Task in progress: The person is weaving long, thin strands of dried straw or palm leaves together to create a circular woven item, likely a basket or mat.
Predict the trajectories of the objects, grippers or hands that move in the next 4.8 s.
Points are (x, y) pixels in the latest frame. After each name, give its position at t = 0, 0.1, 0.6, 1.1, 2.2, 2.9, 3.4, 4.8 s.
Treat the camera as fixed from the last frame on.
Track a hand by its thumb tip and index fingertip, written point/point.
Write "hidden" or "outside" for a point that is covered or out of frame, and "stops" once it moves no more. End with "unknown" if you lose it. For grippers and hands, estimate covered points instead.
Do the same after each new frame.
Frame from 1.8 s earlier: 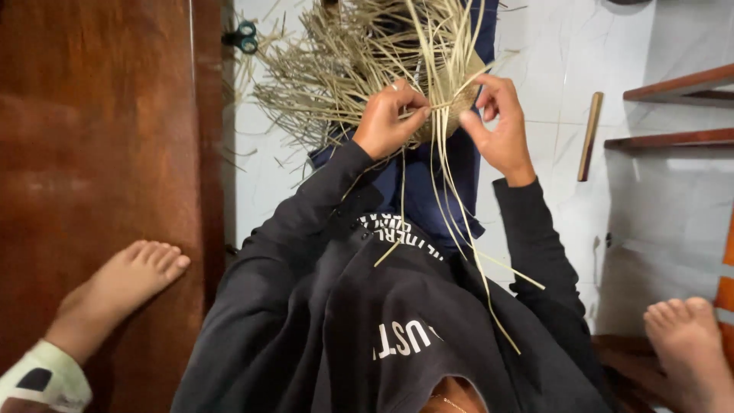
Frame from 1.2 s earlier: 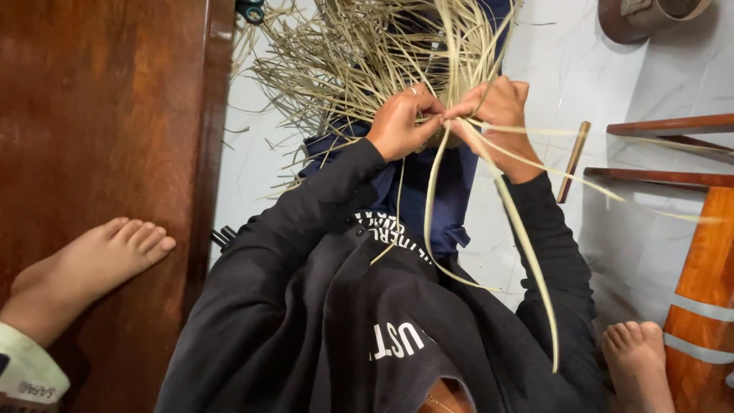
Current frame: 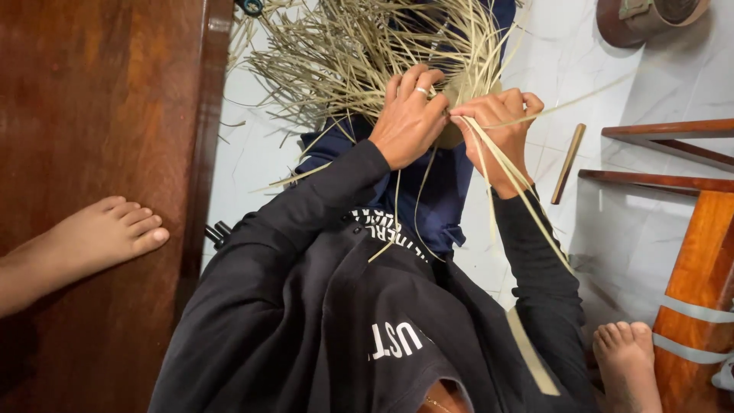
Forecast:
left hand: (446, 114)/(443, 99) (443, 117)/(444, 108) (450, 124)/(452, 120) (442, 118)/(447, 115) (449, 118)/(448, 115) (453, 120)/(451, 119) (447, 112)/(447, 116) (463, 119)/(457, 116)
right hand: (451, 114)/(451, 115) (452, 115)/(451, 117) (450, 107)/(460, 98) (454, 122)/(457, 130) (457, 111)/(455, 120) (462, 99)/(467, 114) (455, 118)/(456, 121) (462, 107)/(474, 111)

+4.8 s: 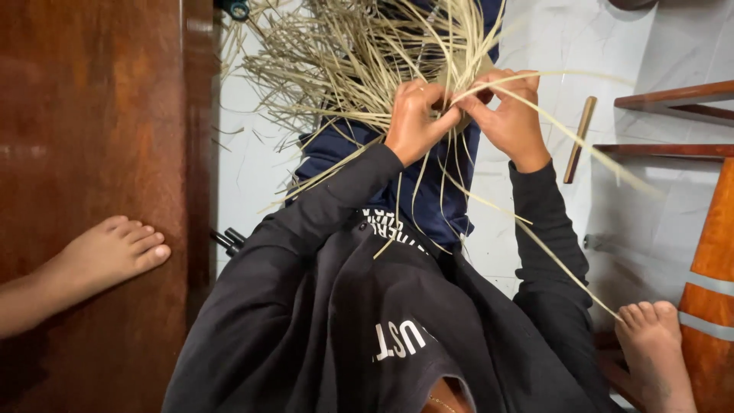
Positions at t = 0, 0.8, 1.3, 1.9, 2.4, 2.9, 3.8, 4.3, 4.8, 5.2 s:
partly woven straw basket with loose strands: (436, 55) (448, 63) (436, 64) (431, 60) (428, 57) stops
left hand: (455, 109)/(449, 106) (472, 127)/(458, 126) (442, 129)/(451, 113) (427, 112)/(429, 113) (427, 110)/(429, 108) (431, 108)/(433, 105) (436, 102)/(441, 97) (433, 95)/(436, 98) (433, 96)/(437, 96) (436, 103)/(443, 96)
right hand: (453, 97)/(465, 100) (347, 186)/(354, 182) (477, 113)/(470, 139) (457, 119)/(444, 129) (443, 120)/(431, 110) (435, 89)/(441, 94) (445, 77)/(445, 81) (443, 93)/(442, 98) (457, 97)/(444, 104) (431, 91)/(450, 81)

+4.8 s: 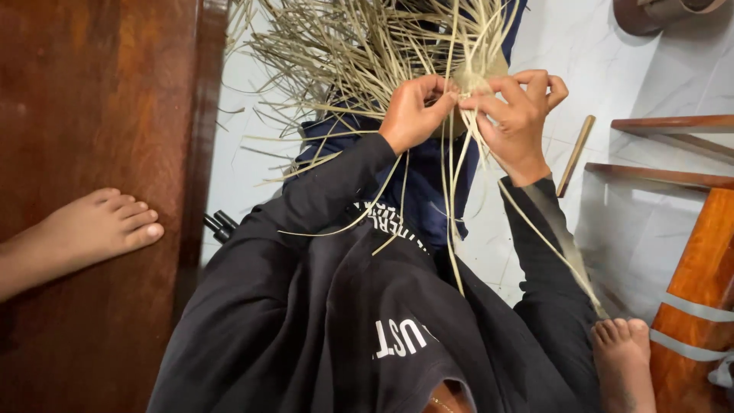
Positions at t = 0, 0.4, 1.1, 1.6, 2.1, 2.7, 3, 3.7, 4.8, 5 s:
partly woven straw basket with loose strands: (447, 50) (450, 54) (452, 54) (449, 48) (448, 51) (456, 57) (458, 61) (455, 52) (444, 54) (443, 53)
left hand: (450, 98)/(454, 99) (453, 106)/(460, 100) (459, 100)/(457, 106) (457, 117)/(447, 118) (463, 110)/(456, 101) (470, 109)/(452, 114) (472, 127)/(458, 126) (454, 107)/(460, 101) (440, 104)/(441, 106) (437, 103)/(439, 105)
right hand: (475, 101)/(462, 107) (451, 93)/(471, 85) (461, 84)/(470, 87) (443, 92)/(448, 101) (469, 95)/(466, 88) (385, 171)/(387, 169) (357, 177)/(367, 179) (474, 112)/(453, 116) (477, 117)/(457, 120) (501, 108)/(476, 114)

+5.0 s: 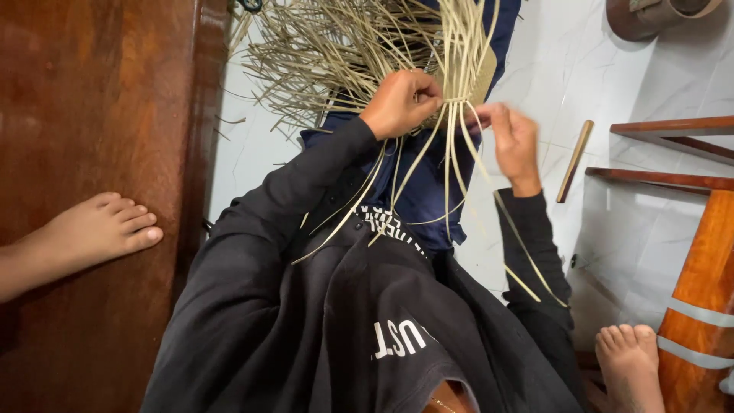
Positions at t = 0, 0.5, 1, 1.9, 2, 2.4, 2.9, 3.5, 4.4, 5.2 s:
partly woven straw basket with loose strands: (436, 55) (435, 52) (437, 53) (433, 50) (435, 49) (436, 51) (430, 49) (428, 48) (440, 43) (473, 46)
left hand: (431, 104)/(433, 106) (434, 104)/(437, 102) (435, 108)/(435, 107) (449, 102)/(457, 95) (448, 101)/(455, 99) (452, 106)/(456, 99) (451, 97)/(451, 100) (451, 95)/(451, 101) (457, 98)/(461, 98) (464, 105)/(446, 113)
right hand: (494, 107)/(469, 114) (444, 90)/(445, 82) (447, 100)/(446, 106) (449, 89)/(464, 91) (455, 91)/(467, 99) (461, 91)/(464, 94) (460, 97)/(455, 100) (461, 104)/(458, 109) (465, 80)/(466, 87) (422, 153)/(432, 120)

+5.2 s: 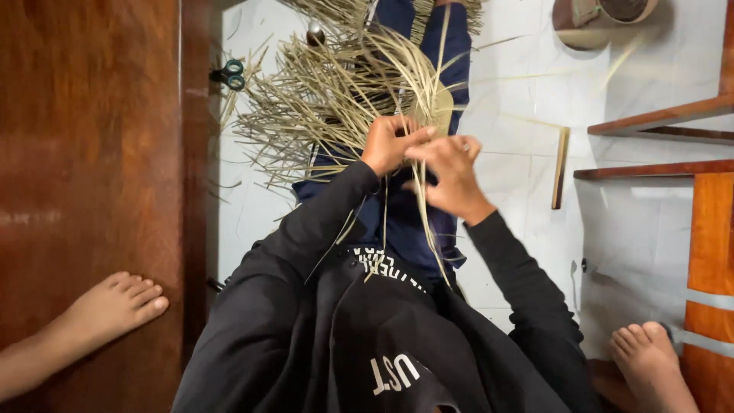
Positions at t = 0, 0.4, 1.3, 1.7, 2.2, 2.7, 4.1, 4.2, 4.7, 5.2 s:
partly woven straw basket with loose strands: (401, 98) (393, 97) (388, 95) (412, 91) (440, 83) (440, 83) (398, 95) (399, 97) (378, 103) (367, 108)
left hand: (431, 134)/(417, 143) (423, 117)/(407, 144) (425, 120)/(412, 145) (429, 120)/(423, 140) (402, 87)/(394, 72) (535, 31)/(553, 15) (435, 151)/(426, 148) (436, 158)/(428, 152) (434, 153)/(425, 142) (426, 141)/(409, 142)
right hand: (401, 182)/(402, 152) (455, 226)/(445, 208) unknown

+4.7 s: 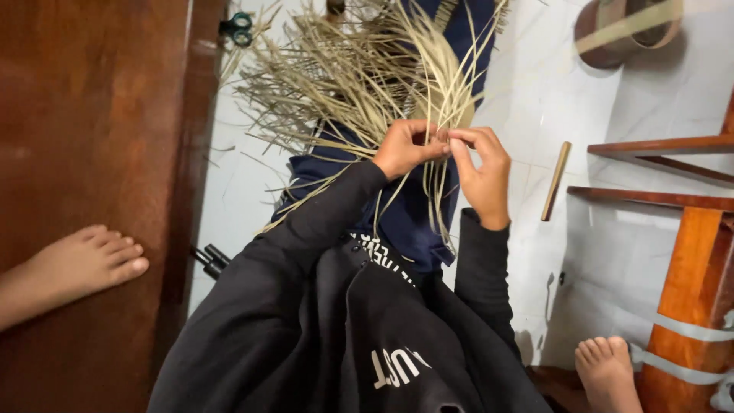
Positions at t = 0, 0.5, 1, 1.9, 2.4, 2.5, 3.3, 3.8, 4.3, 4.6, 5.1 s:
left hand: (450, 151)/(441, 139) (448, 137)/(432, 136) (443, 147)/(439, 144) (437, 136)/(435, 134) (437, 155)/(443, 143) (429, 145)/(436, 135) (427, 139)/(429, 136) (423, 131)/(426, 132) (421, 128)/(421, 127) (423, 134)/(425, 131) (424, 123)/(425, 124)
right hand: (454, 136)/(449, 131) (447, 141)/(446, 125) (436, 147)/(440, 152) (459, 142)/(463, 166) (451, 154)/(440, 170) (449, 148)/(437, 159) (429, 142)/(430, 135) (432, 121)/(431, 120) (424, 132)/(430, 136) (431, 129)/(432, 135) (433, 125)/(440, 137)

